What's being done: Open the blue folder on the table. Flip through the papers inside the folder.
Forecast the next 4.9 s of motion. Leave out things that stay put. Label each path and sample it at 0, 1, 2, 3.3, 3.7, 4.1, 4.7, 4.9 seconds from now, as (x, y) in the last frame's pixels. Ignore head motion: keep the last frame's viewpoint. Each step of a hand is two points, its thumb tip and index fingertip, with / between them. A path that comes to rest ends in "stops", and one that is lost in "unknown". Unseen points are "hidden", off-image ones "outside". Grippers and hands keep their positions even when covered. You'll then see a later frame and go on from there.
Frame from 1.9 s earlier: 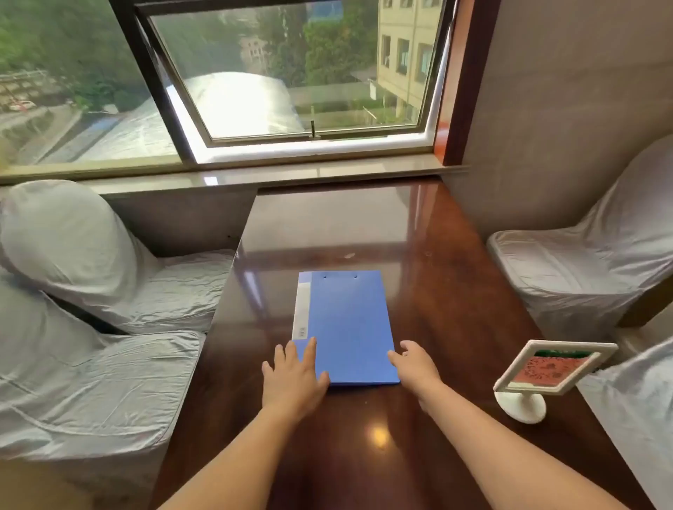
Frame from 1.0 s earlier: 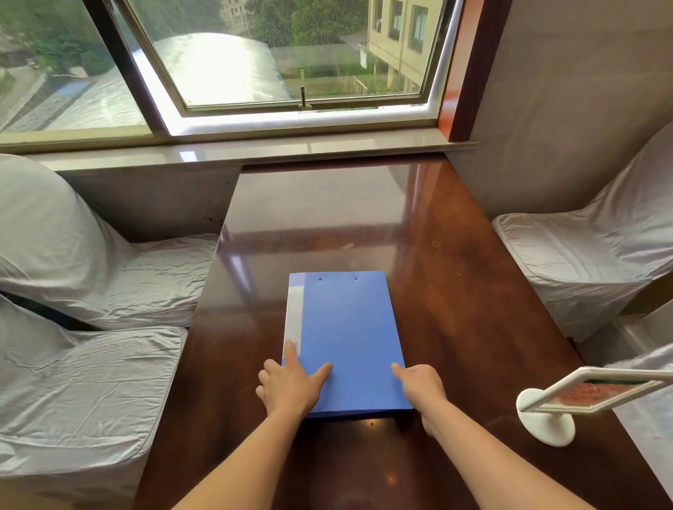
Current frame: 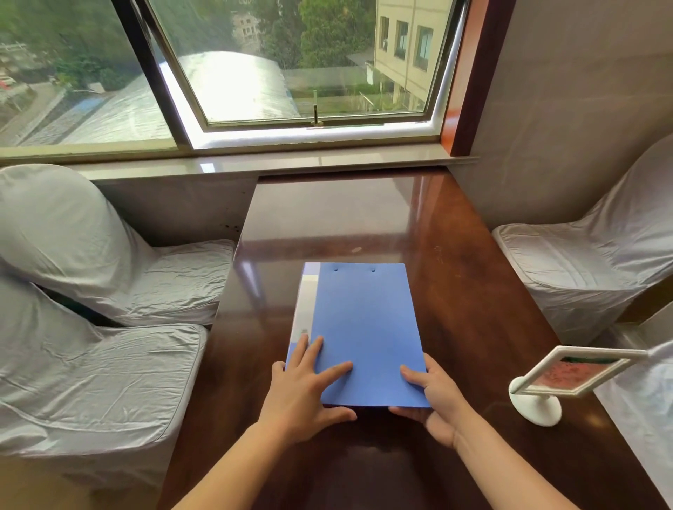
blue folder: (357, 333) (338, 362) (288, 352) (260, 358) (262, 362) (261, 357) (278, 362) (278, 362)
orange-bordered menu sheet: hidden (361, 395) (358, 344) (333, 341) (335, 341) (340, 341) (294, 334) (284, 332)
left hand: (353, 412)/(346, 359) (309, 399)/(321, 373) (245, 408)/(246, 396) (272, 428)/(267, 417) (275, 434)/(272, 423) (275, 429)/(283, 427) (307, 439)/(302, 414) (317, 438)/(309, 403)
right hand: (397, 369)/(396, 356) (393, 390)/(382, 399) (406, 394)/(404, 376) (393, 376)/(389, 361) (393, 381)/(400, 345) (399, 370)/(395, 381) (292, 360)/(296, 381) (265, 353)/(269, 374)

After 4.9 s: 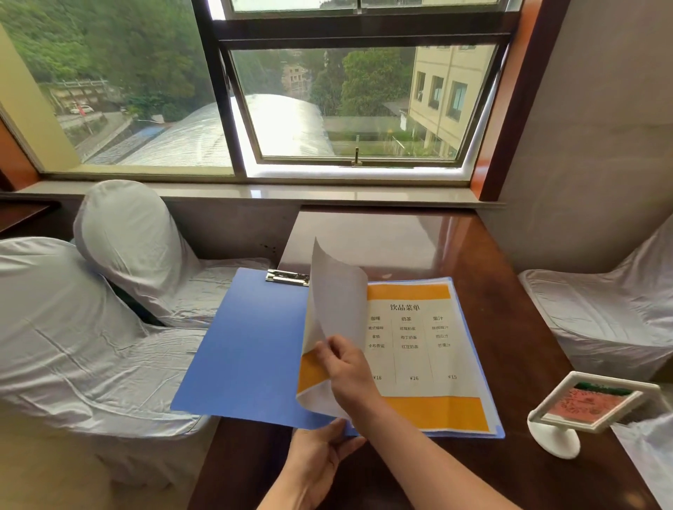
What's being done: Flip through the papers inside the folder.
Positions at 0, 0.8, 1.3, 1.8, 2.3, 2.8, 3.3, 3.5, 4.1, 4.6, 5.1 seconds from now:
blue folder: (321, 355) (334, 374) (328, 369) (320, 357) (323, 349) (328, 362) (338, 368) (343, 371) (346, 368) (366, 378) (372, 363)
orange-bordered menu sheet: (332, 326) (314, 350) (311, 349) (294, 344) (300, 334) (305, 347) hidden hidden hidden hidden hidden
orange-bordered menu sheet: (419, 355) (417, 373) (412, 377) (389, 353) (395, 349) (385, 336) (322, 338) (322, 347) (320, 346) (337, 353) (336, 341)
white sheet with drink pictures on one side: hidden hidden hidden hidden hidden (449, 395) (444, 390) (442, 388) (436, 391) (439, 423) (455, 408)
left hand: (349, 425)/(342, 396) (351, 418)/(347, 395) (351, 400)/(354, 380) (313, 385)/(328, 375) (317, 382)/(342, 377) (310, 399)/(352, 390) unknown
right hand: (316, 341)/(318, 359) (321, 389)/(314, 372) (348, 409)/(336, 389) (373, 420)/(380, 374) (397, 413)/(415, 376) (373, 384)/(396, 339) (337, 390)/(329, 354) (353, 366)/(366, 333) (360, 364)/(374, 333) (403, 303)/(416, 314) (398, 284)/(426, 284)

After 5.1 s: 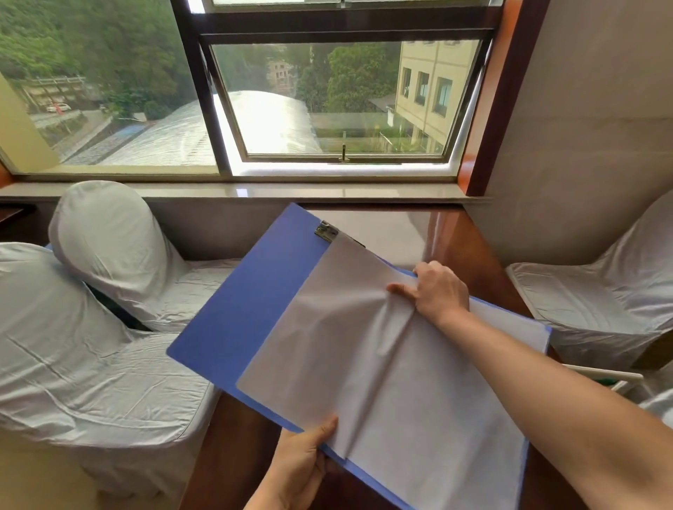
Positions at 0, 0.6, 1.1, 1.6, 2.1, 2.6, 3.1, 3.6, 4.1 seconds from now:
blue folder: (363, 363) (313, 343) (298, 337) (302, 338) (308, 340) (312, 344) (328, 348) (329, 352) (319, 339)
orange-bordered menu sheet: (326, 342) (281, 338) (264, 331) (272, 333) (279, 335) (284, 339) hidden hidden hidden
white sheet with drink pictures on one side: (447, 405) (392, 339) (379, 327) (382, 333) (382, 329) (368, 308) (301, 328) (303, 327) (292, 319)
left hand: (339, 425)/(331, 398) (312, 398)/(314, 383) (297, 392)/(299, 376) (303, 394)/(307, 379) (309, 395)/(312, 379) (310, 396)/(318, 381) (322, 399)/(328, 369) (337, 397)/(340, 363) (297, 373)/(318, 357)
right hand: (388, 282)/(416, 281) (428, 372)/(446, 333) (423, 379)/(437, 332) (429, 353)/(421, 347) (418, 353)/(410, 320) (380, 328)/(377, 300) (310, 380)/(316, 340) (319, 377)/(319, 340) (378, 357)/(404, 324)

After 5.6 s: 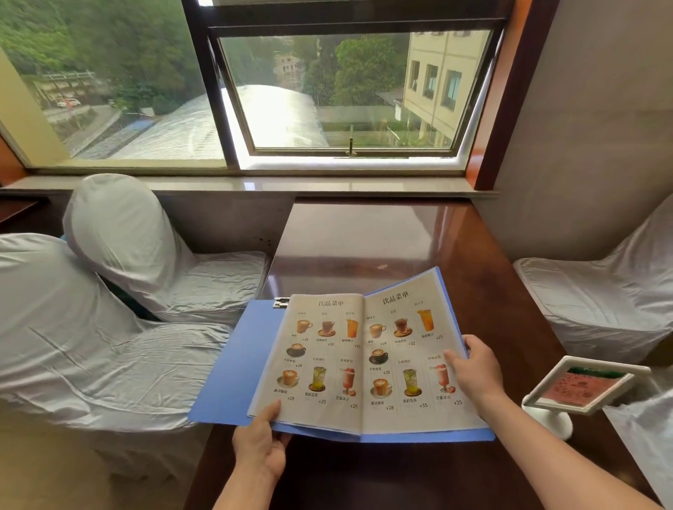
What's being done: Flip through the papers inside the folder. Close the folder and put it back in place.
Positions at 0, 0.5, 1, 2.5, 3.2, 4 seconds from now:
blue folder: (345, 363) (347, 381) (347, 393) (423, 387) (430, 392) (435, 392)
white sheet with drink pictures on one side: (316, 360) (316, 379) (316, 389) hidden hidden hidden
left hand: (282, 403)/(269, 396) (286, 432)/(277, 423) (286, 439)/(274, 442) (364, 439)/(379, 394) (380, 447)/(365, 407) (361, 435)/(337, 405)
right hand: (447, 351)/(447, 348) (439, 358)/(438, 355) (443, 393)/(445, 379) (468, 402)/(448, 415) (439, 402)/(433, 396) (432, 411)/(427, 406)

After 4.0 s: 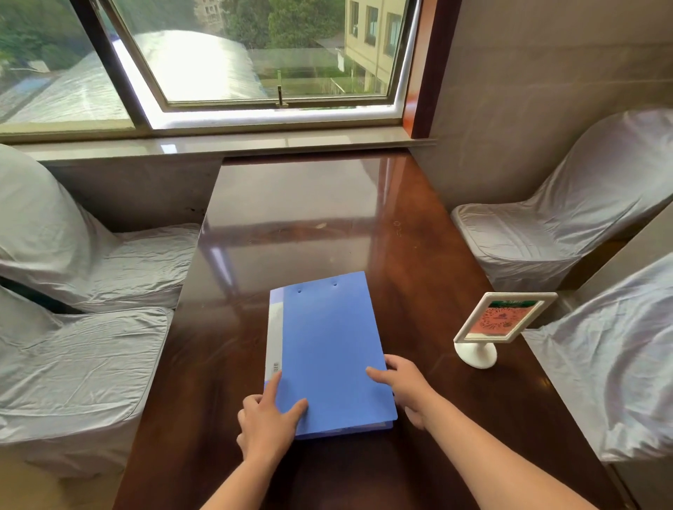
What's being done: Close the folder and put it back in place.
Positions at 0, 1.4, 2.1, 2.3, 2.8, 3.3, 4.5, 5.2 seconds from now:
blue folder: (328, 355) (331, 349) (336, 324) stops
left hand: (301, 397)/(276, 373) (283, 398)/(272, 378) (270, 398)/(259, 380) (275, 394)/(276, 375) (287, 373)/(281, 363) (289, 367)/(293, 349) (296, 368)/(299, 357) (296, 369)/(299, 350)
right hand: (367, 364)/(364, 359) (393, 368)/(388, 359) (405, 371)/(401, 364) (400, 365)/(399, 359) (404, 351)/(401, 346) (408, 346)/(406, 340) (409, 351)/(407, 344) (409, 351)/(406, 345)

